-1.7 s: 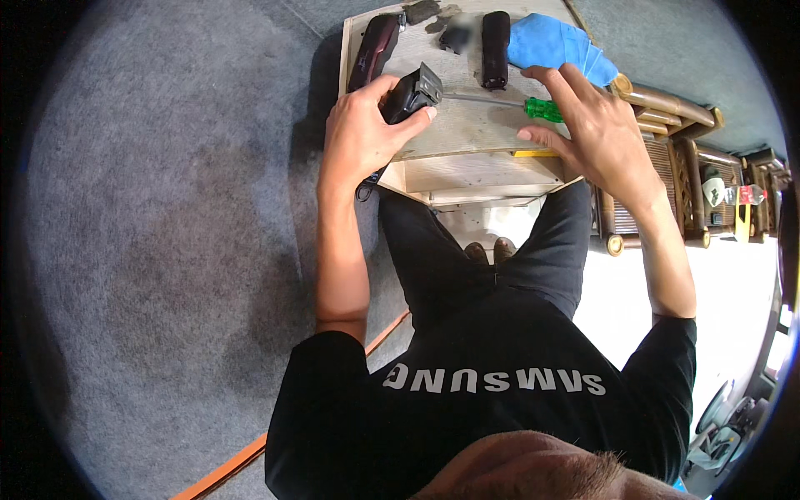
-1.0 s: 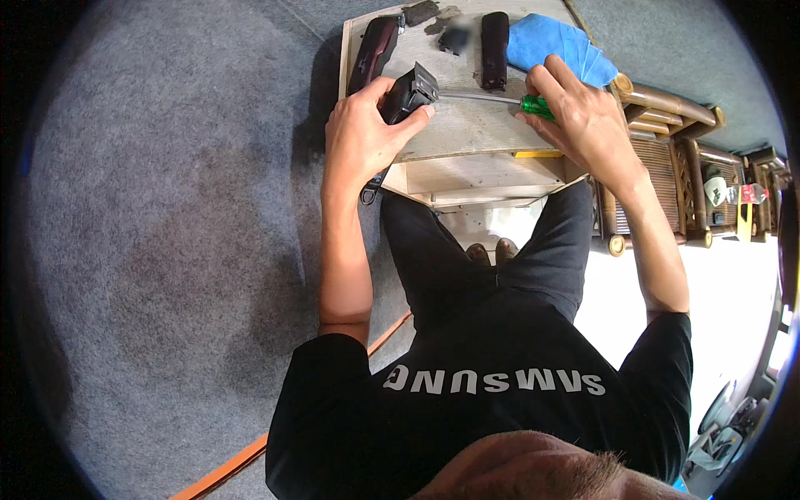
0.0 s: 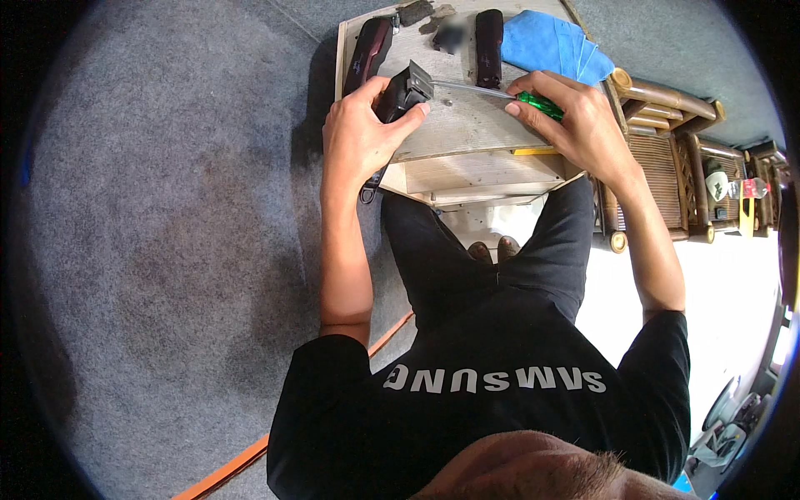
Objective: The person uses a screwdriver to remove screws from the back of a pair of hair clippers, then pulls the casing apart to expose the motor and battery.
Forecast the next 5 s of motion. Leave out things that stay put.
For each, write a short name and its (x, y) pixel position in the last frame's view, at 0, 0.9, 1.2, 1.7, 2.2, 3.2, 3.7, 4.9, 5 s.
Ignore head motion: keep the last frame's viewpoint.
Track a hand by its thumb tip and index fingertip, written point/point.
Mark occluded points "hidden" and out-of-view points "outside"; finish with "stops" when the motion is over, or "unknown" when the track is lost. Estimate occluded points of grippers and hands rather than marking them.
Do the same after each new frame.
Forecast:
metal clipper blade plate: (421, 79) (425, 81) (426, 82) (439, 84) (437, 82) (429, 76) (432, 76) (427, 71) (428, 70)
left hand: (424, 110)/(400, 101) (428, 113)/(401, 97) (429, 113)/(402, 98) (434, 117)/(410, 92) (432, 115)/(407, 97) (443, 99)/(396, 102) (442, 101)/(398, 95) (438, 91)/(393, 97) (438, 89)/(393, 95)
right hand: (515, 111)/(521, 97) (517, 108)/(521, 93) (516, 110)/(520, 94) (520, 110)/(518, 112) (532, 101)/(514, 68) (531, 98)/(513, 69) (532, 83)/(519, 54) (523, 99)/(507, 63) (525, 99)/(510, 64)

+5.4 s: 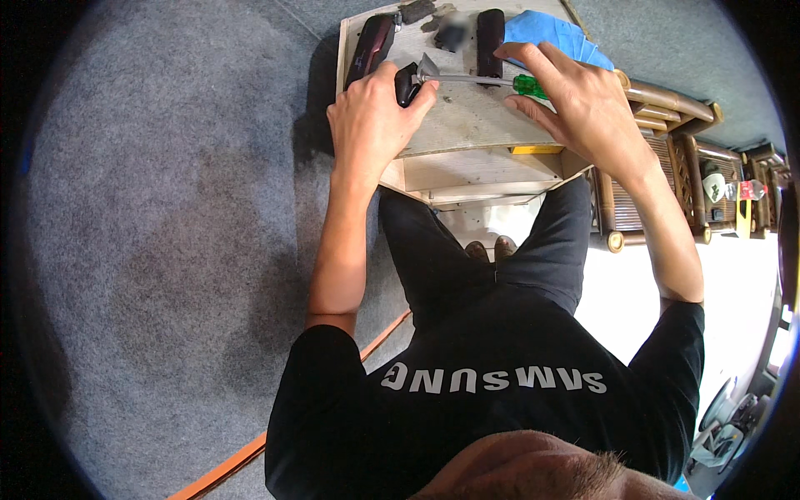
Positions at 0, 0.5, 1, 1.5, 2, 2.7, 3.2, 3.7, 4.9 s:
black hair clipper: (404, 91) (401, 89) (398, 85) (400, 85) (398, 87) (391, 130) (389, 131) (389, 123) (408, 142)
green-handled screwdriver: (498, 81) (494, 84) (469, 49) (430, 42) (438, 41) (445, 36) (443, 39) (476, 25) (478, 45)
metal clipper blade plate: (429, 67) (427, 65) (422, 62) (422, 63) (429, 65) (430, 66) (430, 70) (452, 44) (461, 85)
dark maroon casing cover: (490, 45) (490, 45) (490, 45) (490, 45) (490, 26) (483, 29) stops
left hand: (437, 86)/(392, 92) (434, 85)/(390, 93) (430, 82)/(388, 85) (434, 84)/(391, 78) (433, 83)/(389, 82) (426, 83)/(419, 97) (422, 82)/(423, 90) (412, 71)/(413, 88) (439, 119)/(419, 103)
right hand: (520, 91)/(507, 58) (511, 102)/(517, 78) (470, 88)/(491, 81) (430, 73)/(444, 70) (447, 69)/(460, 60) (438, 71)/(451, 82) (438, 72)/(450, 83) (464, 56)/(469, 62) (473, 76)/(486, 67)

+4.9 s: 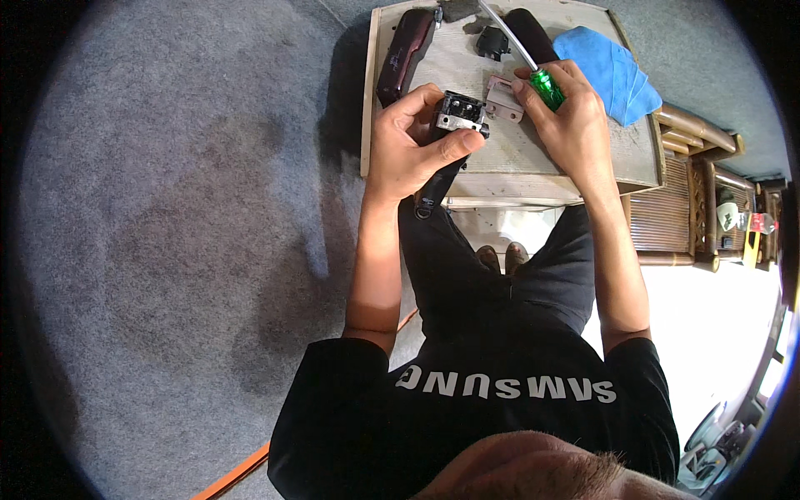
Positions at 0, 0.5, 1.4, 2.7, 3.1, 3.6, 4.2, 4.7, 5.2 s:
green-handled screwdriver: (525, 56) (517, 79) (494, 85) (493, 77) (490, 77) (504, 84) (505, 79) (497, 75) (485, 78)
left hand: (483, 139)/(460, 116) (491, 144)/(467, 127) (495, 156)/(476, 134) (489, 156)/(468, 140) (495, 157)/(473, 138) (492, 155)/(468, 141) (492, 154)/(469, 139) stops
right hand: (517, 90)/(530, 80) (494, 122)/(491, 100) (489, 130)/(495, 123) (483, 122)/(495, 117) (488, 118)/(497, 116) (494, 131)/(488, 118) (491, 127)/(493, 115) (487, 127)/(494, 107) (485, 125)/(491, 106)

